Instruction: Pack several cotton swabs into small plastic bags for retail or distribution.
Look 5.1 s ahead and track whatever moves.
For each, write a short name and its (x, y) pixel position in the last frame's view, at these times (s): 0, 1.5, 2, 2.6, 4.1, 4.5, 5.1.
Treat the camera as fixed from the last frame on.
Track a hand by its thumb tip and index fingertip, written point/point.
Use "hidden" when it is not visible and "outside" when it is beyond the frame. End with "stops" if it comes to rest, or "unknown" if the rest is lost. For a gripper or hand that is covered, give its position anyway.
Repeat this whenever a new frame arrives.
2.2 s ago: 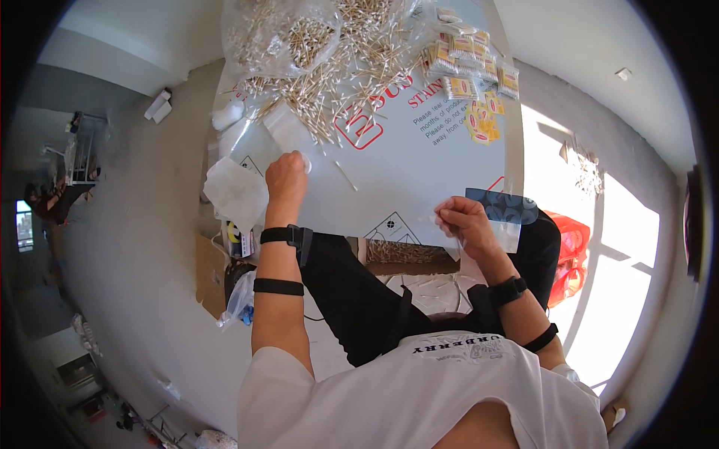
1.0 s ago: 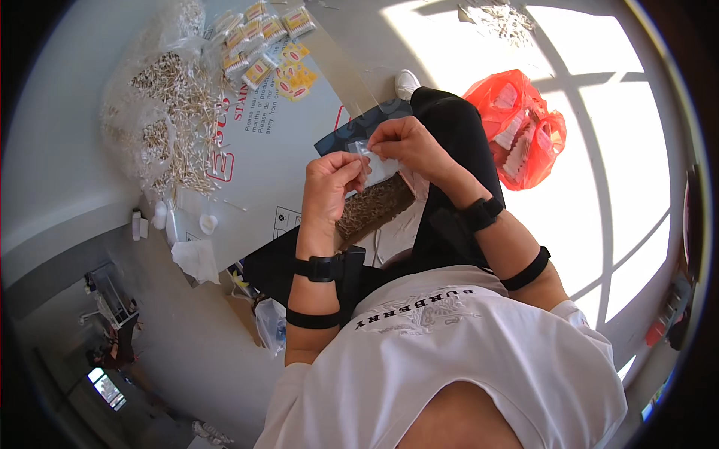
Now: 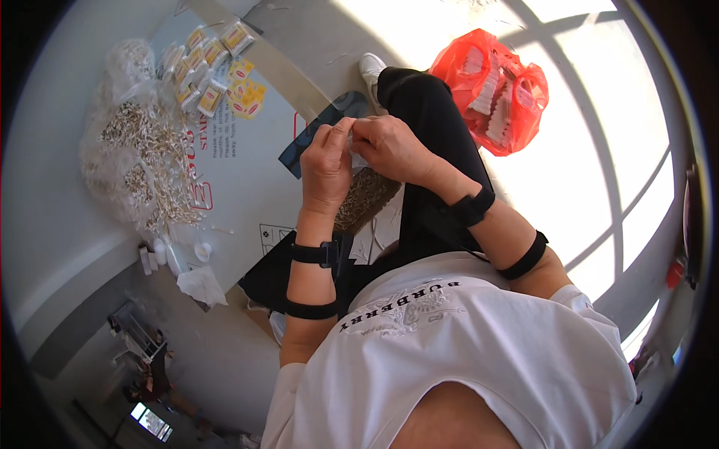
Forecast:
small clear plastic bag: (354, 146) (378, 88) (357, 100) (349, 109) stops
left hand: (340, 135)/(341, 132) (344, 86)/(344, 81) (328, 106)/(326, 104) (273, 148)/(265, 144) (207, 181)/(204, 179) (275, 230)/(269, 231) (208, 173)/(194, 179)
right hand: (351, 140)/(364, 142) (369, 98)/(370, 104) (347, 123)/(355, 129) (366, 130)/(375, 131) (275, 180)/(269, 177) stops

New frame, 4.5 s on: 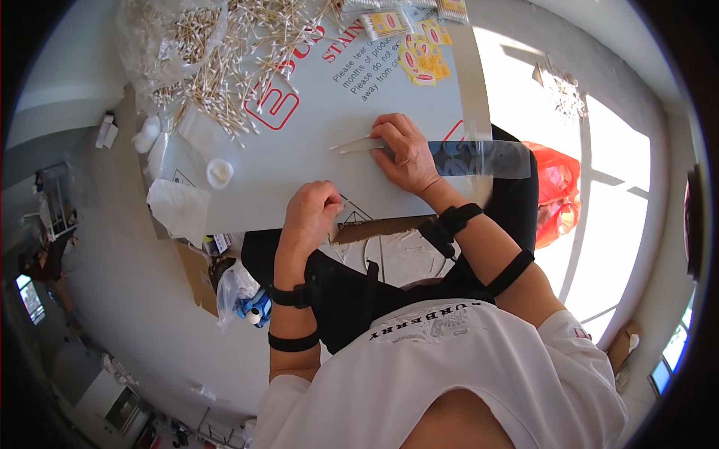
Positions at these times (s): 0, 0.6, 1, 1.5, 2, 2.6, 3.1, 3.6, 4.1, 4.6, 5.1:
small bunch of cotton swabs: (355, 145) (357, 151) (357, 152) (358, 154) (374, 161) (383, 167) (383, 167) (383, 167) (383, 167) (390, 158) (392, 159)
left hand: (336, 203)/(330, 200) (290, 84)/(269, 79) (291, 112)/(279, 95) (303, 105)/(302, 98) (350, 131)/(353, 129) (358, 143)/(359, 140) (362, 162)/(362, 160) (323, 123)/(325, 116) (349, 141)/(353, 136) (366, 149)/(352, 125) (318, 115)/(307, 102)
right hand: (380, 151)/(380, 139) (376, 155)/(380, 145) (377, 155)/(382, 148) (378, 154)/(382, 149) (391, 162)/(393, 157) (390, 139)/(401, 122) (403, 168)/(408, 174) (423, 263)/(431, 252) (400, 200)/(411, 191) (405, 154)/(405, 125) (425, 140)/(424, 133)

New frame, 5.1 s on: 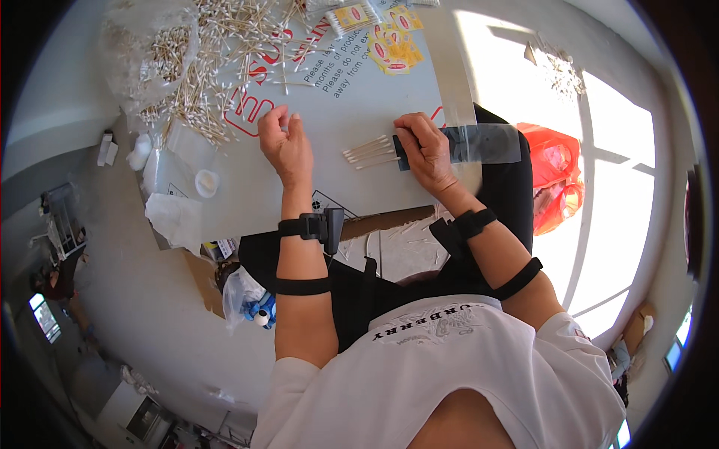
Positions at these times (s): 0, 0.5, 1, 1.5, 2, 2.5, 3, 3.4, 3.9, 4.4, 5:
left hand: (295, 117)/(282, 105) (297, 101)/(291, 97) (315, 78)/(314, 65) (329, 99)/(327, 91) (253, 145)/(250, 134) (317, 103)/(319, 91) (327, 107)/(329, 100) (340, 123)/(338, 117) (337, 109)/(336, 103) (338, 143)/(336, 138) (313, 140)/(309, 130)

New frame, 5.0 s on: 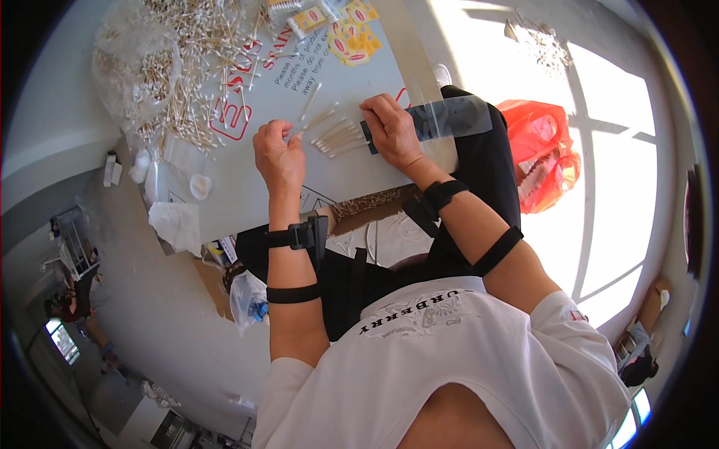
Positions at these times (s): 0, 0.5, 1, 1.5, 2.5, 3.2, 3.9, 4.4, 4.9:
left hand: (295, 137)/(290, 128) (254, 88)/(244, 90) (297, 104)/(290, 97) (324, 148)/(321, 132) (334, 154)/(324, 136) (334, 153)/(322, 134) (311, 132)/(308, 120) (315, 125)/(311, 117) (309, 110)/(305, 103)
right hand: (367, 113)/(368, 108) (369, 116)/(370, 112) (367, 116)/(368, 113) (367, 123)/(362, 119) (369, 134)/(367, 132) stops

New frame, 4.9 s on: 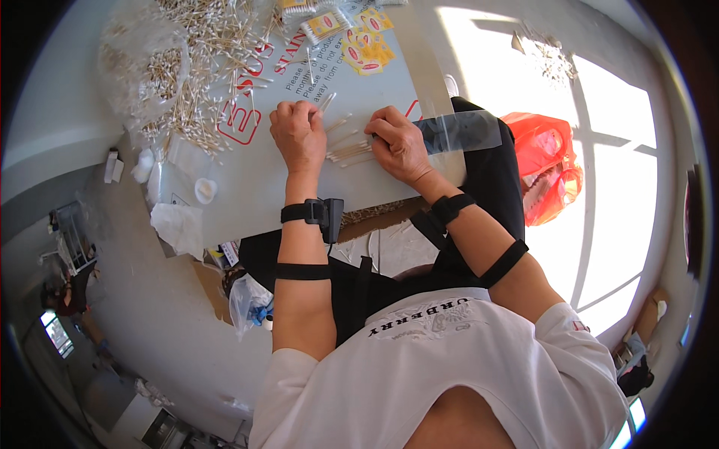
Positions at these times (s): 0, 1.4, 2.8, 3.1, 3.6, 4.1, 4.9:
small bunch of cotton swabs: (349, 152) (356, 144) (350, 140) stops
left hand: (318, 116)/(314, 110) (330, 117)/(325, 100) (369, 178)/(338, 132) (376, 171)/(346, 130) (379, 165)/(342, 124) unknown
right hand: (379, 141)/(372, 134) (381, 133)/(377, 128) (390, 116)/(381, 98) (389, 122)/(380, 108) (374, 146)/(376, 140) (376, 139)/(376, 134) (376, 148)/(376, 144)

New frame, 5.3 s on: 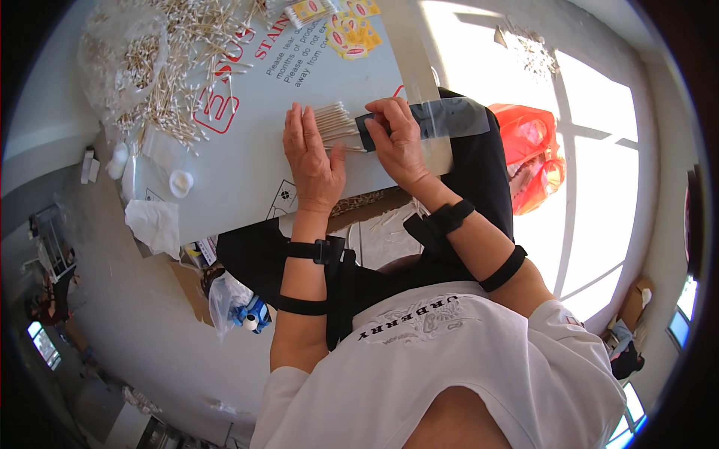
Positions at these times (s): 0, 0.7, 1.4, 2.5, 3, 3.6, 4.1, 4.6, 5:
small clear plastic bag: (461, 117) (461, 117) (461, 117) (461, 117) (469, 116) (466, 114) (445, 115) (444, 115) (440, 118)
small bunch of cotton swabs: (335, 127) (335, 137) (349, 139) (357, 133) (388, 125) (412, 120) (416, 121) (424, 119) (416, 124)
left hand: (347, 142)/(310, 106) (309, 124)/(300, 101) (364, 161)/(336, 119) (365, 167)/(340, 126) (399, 155)/(375, 112) (431, 151)/(409, 107) (407, 119)/(375, 86) (416, 111)/(385, 81) (366, 82)/(348, 62)
right hand: (371, 122)/(370, 112) (352, 114)/(350, 90) (366, 149)/(350, 119) (376, 147)/(369, 128) (423, 124)/(427, 125) (423, 118)/(433, 123) (466, 101)/(466, 99) (434, 104)/(434, 106) (441, 109)/(438, 110)

